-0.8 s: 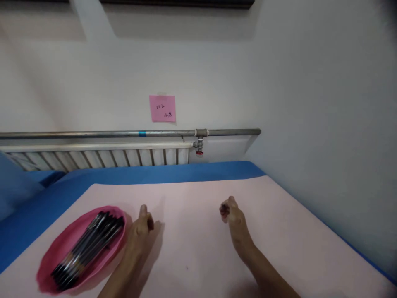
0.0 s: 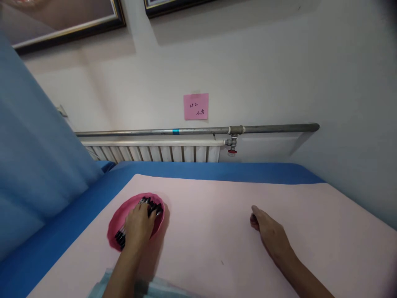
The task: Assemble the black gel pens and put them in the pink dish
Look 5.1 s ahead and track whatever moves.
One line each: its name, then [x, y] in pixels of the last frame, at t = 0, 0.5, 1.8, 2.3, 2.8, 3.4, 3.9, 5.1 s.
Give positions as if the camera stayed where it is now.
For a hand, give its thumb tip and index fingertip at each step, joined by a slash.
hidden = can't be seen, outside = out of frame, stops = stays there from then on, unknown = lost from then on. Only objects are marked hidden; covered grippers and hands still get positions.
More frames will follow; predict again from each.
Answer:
black gel pen: hidden hidden [200, 241] [218, 261] [211, 266] [208, 247] [210, 248] [212, 252]
clear pen cap with black clip: hidden hidden [210, 215] [232, 232] [240, 223] [238, 255] stops
left hand: [153, 209]/[151, 208] [152, 212]/[151, 211] [206, 222]/[205, 220] [227, 239]/[228, 248] [222, 238]/[224, 246] [220, 239]/[219, 240] [224, 243]/[221, 248] [226, 239]/[220, 247]
right hand: [253, 207]/[254, 224] [247, 209]/[255, 226] [231, 222]/[227, 230] [228, 224]/[224, 233] [240, 214]/[234, 225] [226, 232]/[224, 237] [223, 233]/[225, 240] [225, 233]/[222, 233]

